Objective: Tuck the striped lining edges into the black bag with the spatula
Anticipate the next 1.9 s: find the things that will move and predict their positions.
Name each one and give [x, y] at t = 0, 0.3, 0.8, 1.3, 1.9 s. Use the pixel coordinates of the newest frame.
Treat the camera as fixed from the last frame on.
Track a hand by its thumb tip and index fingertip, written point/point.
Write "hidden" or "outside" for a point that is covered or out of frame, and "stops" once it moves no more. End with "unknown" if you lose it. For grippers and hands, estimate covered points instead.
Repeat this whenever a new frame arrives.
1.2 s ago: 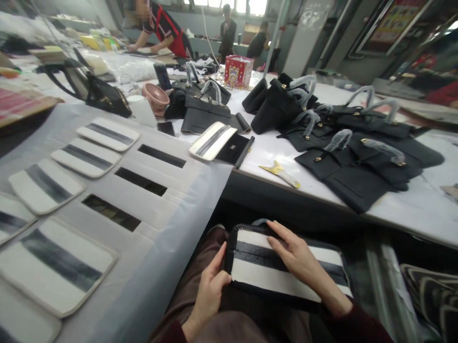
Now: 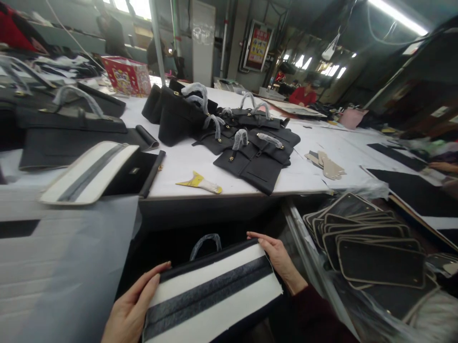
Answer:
black handbag with striped bottom: [211, 295] [209, 293] [212, 300] [204, 306] [186, 319]
left hand: [158, 277]/[163, 268] [146, 274]/[159, 267] [150, 278]/[161, 269] [162, 280]/[172, 268] [142, 282]/[163, 272]
right hand: [257, 239]/[249, 235] [261, 243]/[250, 235] [246, 248]/[238, 236] [200, 282]/[175, 270] [185, 301]/[153, 297]

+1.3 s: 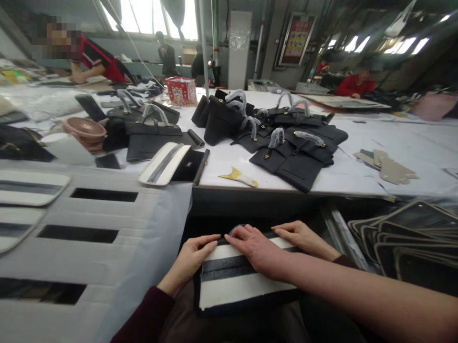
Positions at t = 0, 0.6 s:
black handbag with striped bottom: [247, 270] [235, 273]
left hand: [217, 242]/[221, 237] [205, 239]/[215, 239]
right hand: [243, 252]/[225, 239] [233, 261]/[210, 253]

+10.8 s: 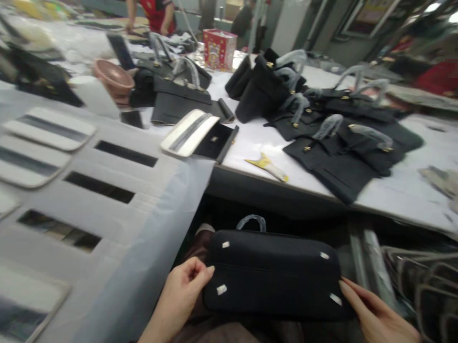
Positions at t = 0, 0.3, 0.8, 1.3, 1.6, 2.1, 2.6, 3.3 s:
black base panel with four studs: [273, 274] [276, 277] [275, 279] [278, 279] [277, 281] [270, 280] [276, 275] [283, 282]
left hand: [215, 264]/[202, 282] [219, 265]/[205, 281] [216, 265]/[210, 247] [225, 275]/[262, 273] [239, 289]/[263, 275] [254, 278]/[257, 277] [257, 267]/[274, 247] [260, 267]/[269, 241]
right hand: [346, 288]/[345, 284] [348, 284]/[343, 280] [349, 284]/[343, 279] [355, 294]/[323, 267] [346, 297]/[317, 268] [290, 292]/[275, 266] [281, 285]/[278, 253] [301, 267]/[307, 233]

